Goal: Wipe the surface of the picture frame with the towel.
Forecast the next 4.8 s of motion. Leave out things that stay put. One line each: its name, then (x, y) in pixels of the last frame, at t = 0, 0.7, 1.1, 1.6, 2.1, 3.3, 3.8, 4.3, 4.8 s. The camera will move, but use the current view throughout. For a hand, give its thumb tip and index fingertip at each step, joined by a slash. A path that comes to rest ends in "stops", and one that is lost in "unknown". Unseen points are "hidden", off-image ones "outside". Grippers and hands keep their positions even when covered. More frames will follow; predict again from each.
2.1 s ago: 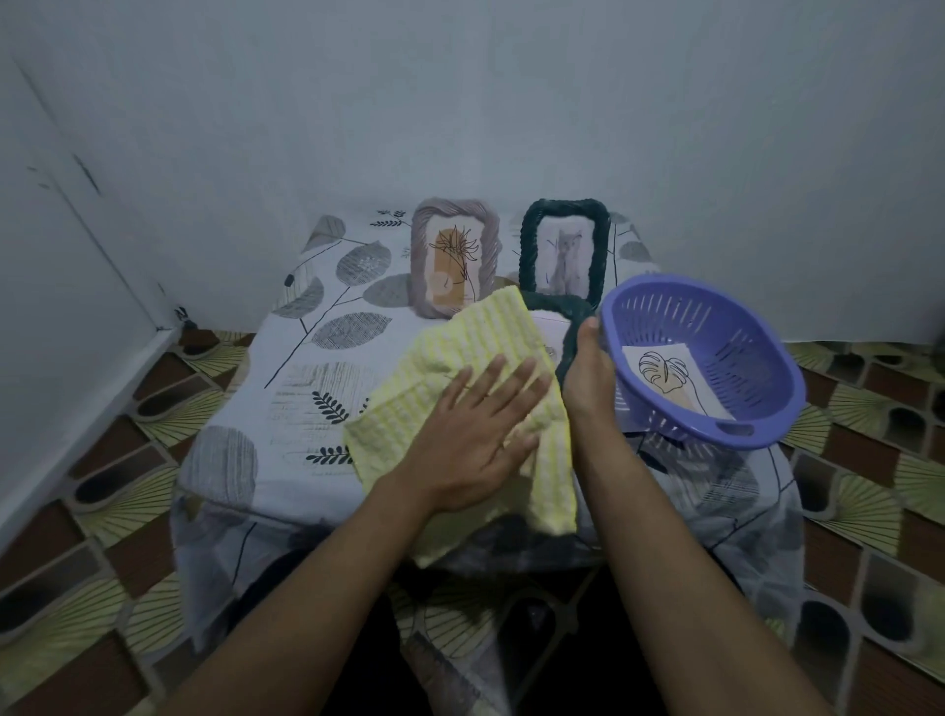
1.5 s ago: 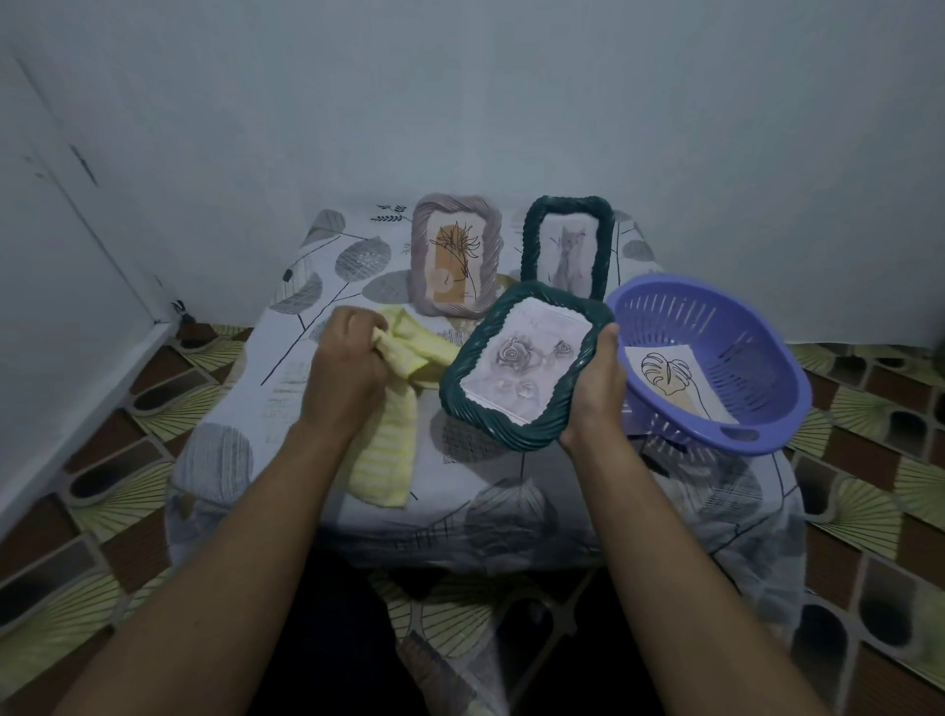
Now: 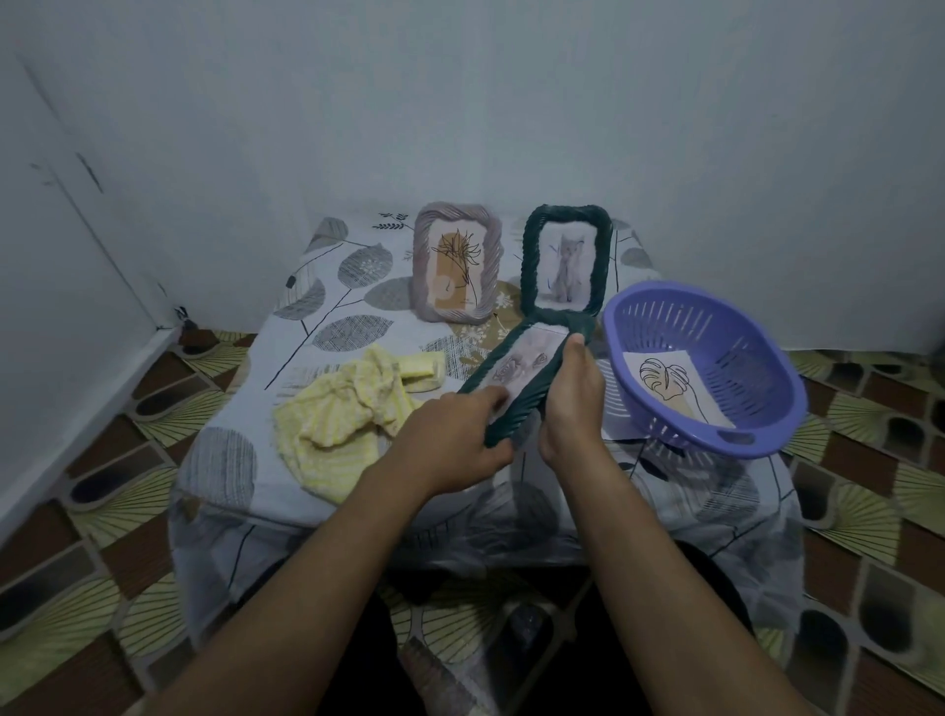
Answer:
green picture frame with rose drawing: (524, 372) (495, 351) (480, 356) (486, 361) (490, 363) (540, 353) (507, 337) (454, 340) (362, 283)
left hand: (516, 434)/(510, 385) (471, 392)/(474, 380) (460, 400)/(452, 374) (461, 397)/(416, 351) (509, 387)/(462, 353) (504, 326)/(474, 309) (450, 335)/(447, 337) (407, 354)/(426, 366) (298, 261)/(342, 262)
right hand: (572, 333)/(543, 336) (558, 337)/(570, 319) (547, 341)/(514, 348) (526, 363)/(514, 355) (524, 375)/(513, 365) (492, 375)/(462, 377) (526, 354)/(498, 346) (495, 341)/(492, 326) (399, 280)/(399, 258)

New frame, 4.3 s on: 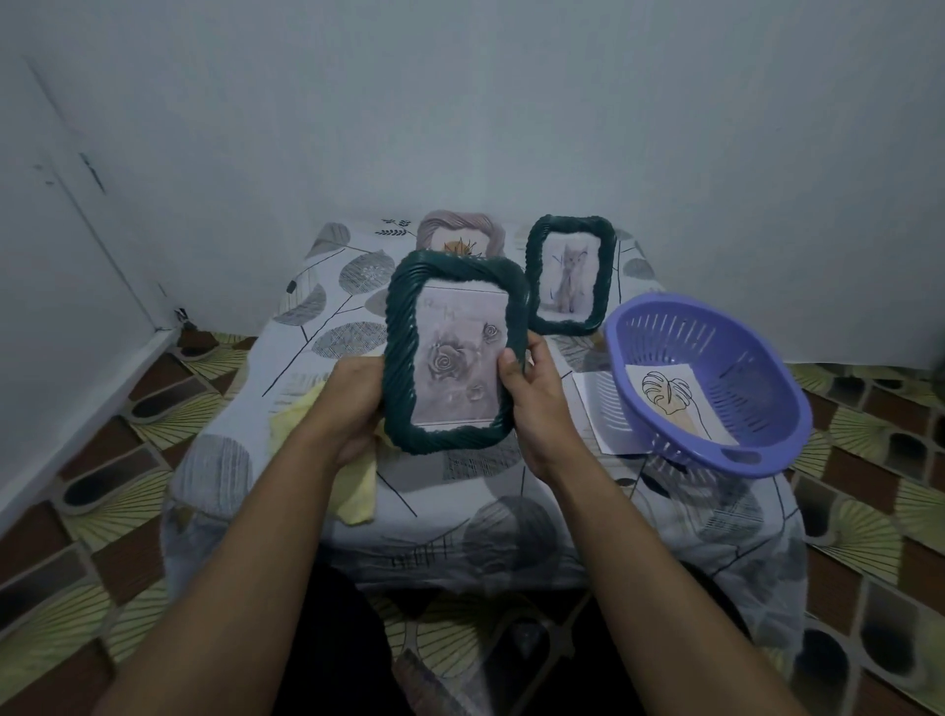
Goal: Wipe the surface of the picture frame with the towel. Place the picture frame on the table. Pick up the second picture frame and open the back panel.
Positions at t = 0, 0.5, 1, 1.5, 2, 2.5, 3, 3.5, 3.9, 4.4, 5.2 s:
green picture frame with rose drawing: (456, 351) (364, 292) (334, 277) (337, 269) stops
pinkish-grey picture frame: (459, 236) (459, 236) (459, 236) (459, 236) (459, 236) (459, 236) (456, 266) (460, 271) (468, 266) (503, 317) (524, 365)
drawing paper with orange flower sketch: (459, 245) (459, 245) (459, 245) (459, 245) (459, 245) (459, 245) (456, 268) (461, 274) (468, 269) (507, 320) hidden
left hand: (408, 365)/(427, 378) (300, 268)/(344, 269) (280, 259)/(313, 260) (292, 249)/(327, 258) (290, 257)/(322, 263) (284, 255)/(268, 262) (421, 327)/(413, 312) (433, 316)/(420, 299) (423, 299)/(423, 281) (471, 359)/(470, 329) (481, 343)/(483, 367)
right hand: (498, 354)/(495, 338) (402, 290)/(401, 268) (377, 289)/(383, 260) (370, 287)/(391, 257) (362, 291)/(392, 262) (358, 291)/(387, 267) (457, 315)/(452, 302) (473, 317)/(478, 294) (482, 321)/(498, 293) (527, 349)/(545, 338) (575, 345)/(565, 357)

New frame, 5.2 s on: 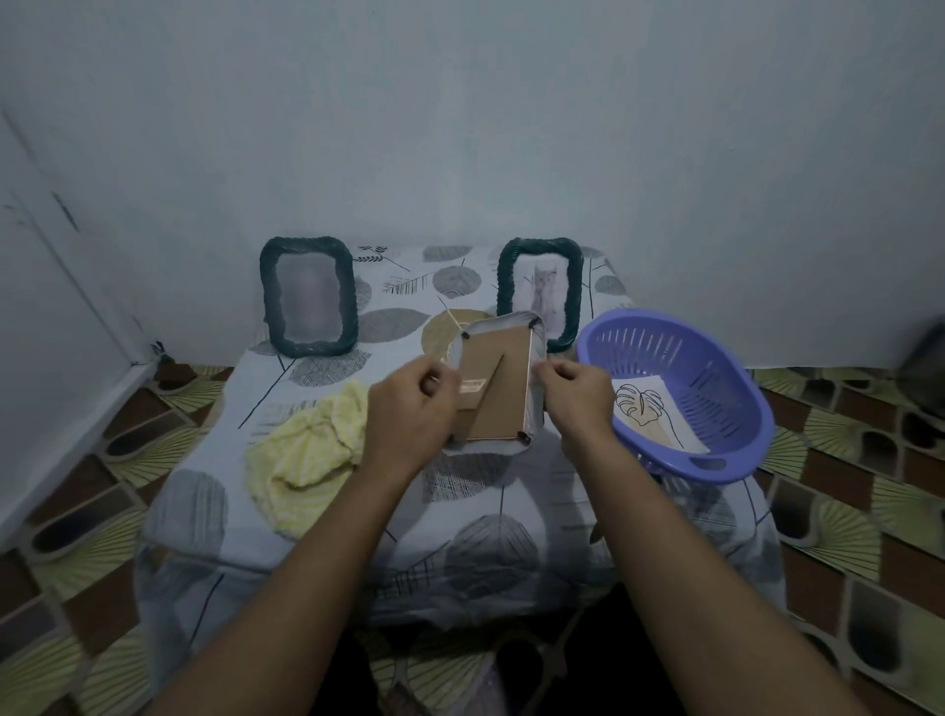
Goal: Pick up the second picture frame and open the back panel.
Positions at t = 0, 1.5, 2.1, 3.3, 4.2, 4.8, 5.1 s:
pinkish-grey picture frame: (495, 384) (485, 431) (447, 436) (453, 443) (453, 442) (459, 439) (461, 442)
brown cardboard back panel: (493, 384) (483, 430) (443, 434) (453, 442) stops
left hand: (450, 366)/(453, 389) (473, 442)/(434, 453) (436, 447)/(390, 460) (417, 389)/(414, 378) (436, 393)/(408, 378) (447, 427)/(404, 393) (447, 427)/(404, 393)
right hand: (543, 362)/(535, 374) (489, 443)/(535, 418) (455, 445)/(498, 415) (469, 448)/(467, 408) (469, 447)/(465, 410) (459, 439)/(465, 415) (497, 395)/(490, 386)

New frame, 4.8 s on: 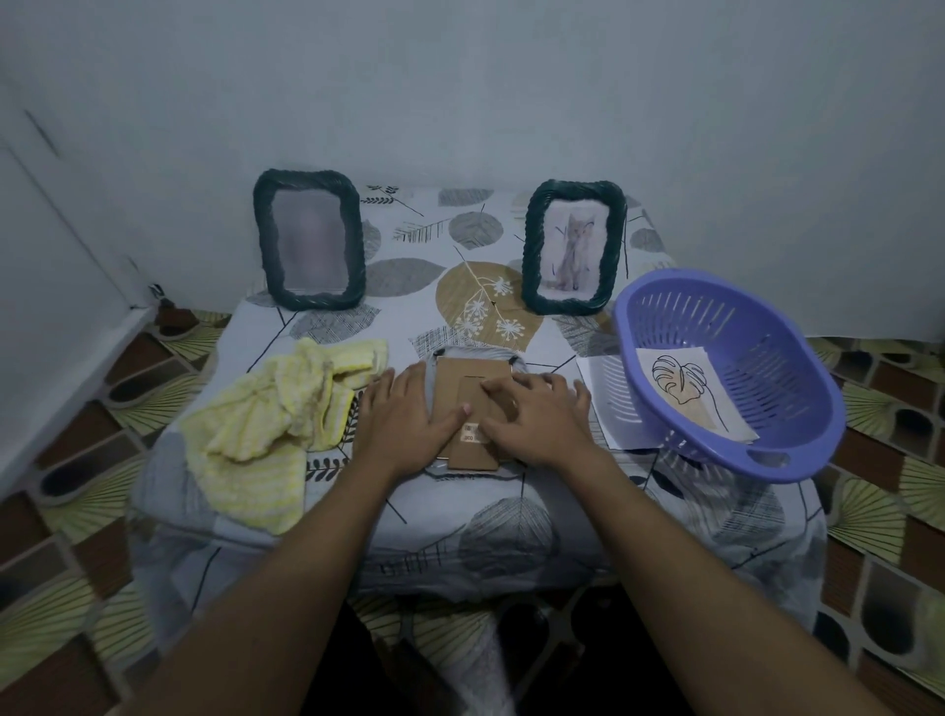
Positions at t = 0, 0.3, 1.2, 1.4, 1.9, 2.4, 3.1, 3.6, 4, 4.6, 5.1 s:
left hand: (465, 399)/(418, 357) (465, 399)/(418, 357) (466, 398)/(419, 356) (466, 399)/(417, 357) (462, 403)/(425, 360) (446, 472)/(439, 448) (438, 477)/(437, 454) (458, 418)/(416, 383) stops
right hand: (479, 414)/(484, 385) (522, 364)/(514, 353) (523, 361)/(516, 357) (501, 388)/(516, 354) (491, 416)/(490, 381) (490, 416)/(490, 381) (492, 416)/(491, 380) (490, 416)/(489, 381) (493, 421)/(502, 378) (518, 451)/(537, 435) (530, 437)/(535, 437)

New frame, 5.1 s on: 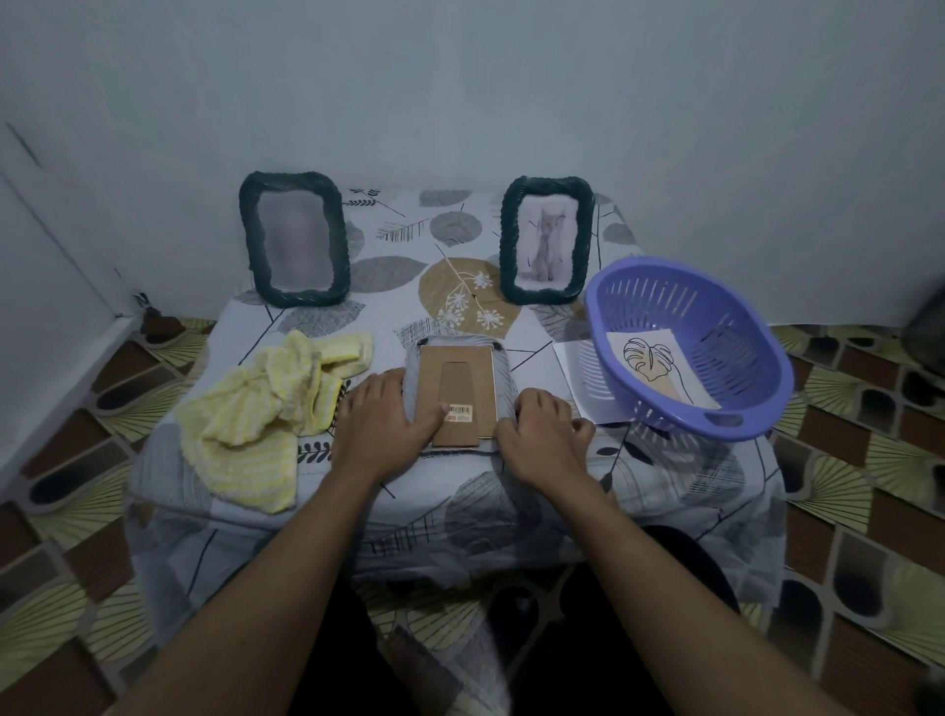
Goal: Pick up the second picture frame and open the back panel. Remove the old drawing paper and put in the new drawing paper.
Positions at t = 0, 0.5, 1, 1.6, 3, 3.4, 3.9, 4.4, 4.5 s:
pinkish-grey picture frame: (458, 396) (467, 396) (505, 396) (507, 399) (507, 399) (507, 399) (504, 394) (488, 395) (484, 395)
brown cardboard back panel: (455, 394) (464, 396) (500, 396) (500, 381) (370, 398) stops
left hand: (443, 399)/(406, 373) (456, 400)/(412, 373) (494, 400)/(460, 383) (485, 391)/(463, 380) (373, 413)/(335, 424) (369, 427)/(347, 418) (468, 402)/(465, 410) (472, 398)/(443, 398) (467, 399)/(439, 403)
right hand: (509, 413)/(514, 414) (506, 416)/(512, 383) (537, 404)/(530, 405) (525, 377)/(529, 376) (378, 421)/(392, 423) (395, 421)/(401, 405) (534, 407)/(524, 376) (512, 411)/(523, 392) (507, 413)/(517, 391)

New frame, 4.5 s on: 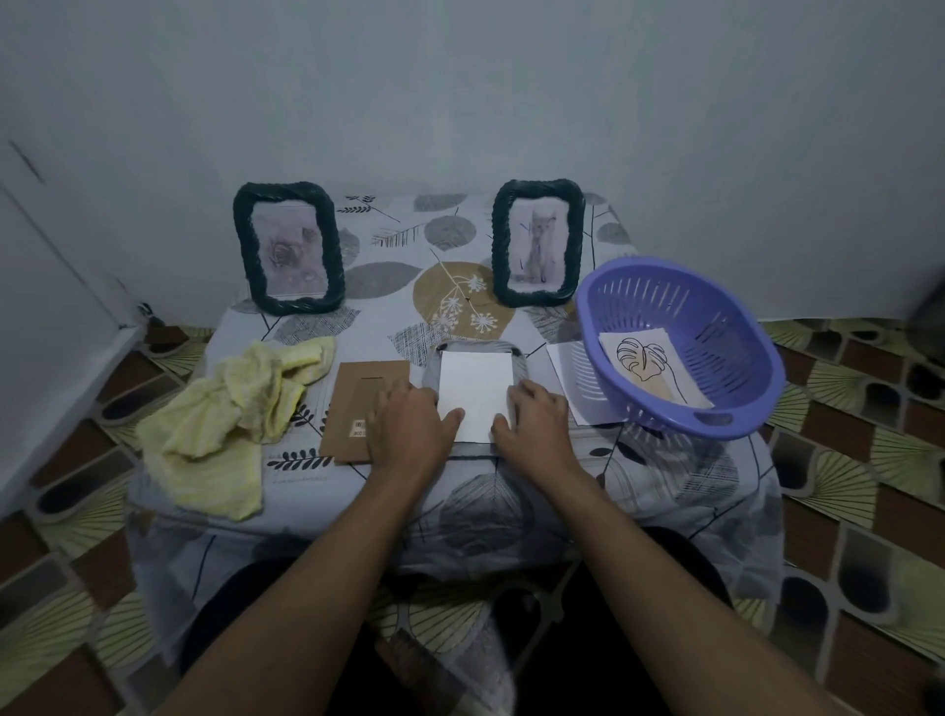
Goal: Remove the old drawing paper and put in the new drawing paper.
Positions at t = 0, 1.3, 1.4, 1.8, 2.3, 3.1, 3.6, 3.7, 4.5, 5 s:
drawing paper with orange flower sketch: (475, 396) (540, 351) (549, 352) (591, 368) (593, 393) stops
drawing paper with monstera leaf sketch: (650, 368) (650, 368) (650, 368) (650, 368) (650, 368) (652, 351) (653, 327) (668, 318) (449, 352) (474, 393)
purple plastic basket: (681, 348) (683, 344) (686, 342) (695, 335) (682, 341) (682, 343) (684, 343) (685, 344) (677, 345) (677, 345)
left hand: (459, 403)/(433, 408) (511, 357)/(507, 352) (523, 362)/(520, 356) (580, 376)/(570, 372) (568, 369)/(572, 373) (607, 348)/(589, 352) (608, 343)/(587, 350) (603, 339)/(580, 345) (428, 380)/(431, 369) (438, 400)/(436, 392)
right hand: (500, 416)/(510, 394) (606, 371)/(610, 353) (612, 365)/(613, 360) (618, 349)/(616, 339) (622, 347)/(609, 350) (640, 377)/(646, 371) (641, 347)/(659, 353) (656, 325)/(663, 336) (463, 353)/(481, 368) (493, 399)/(514, 382)

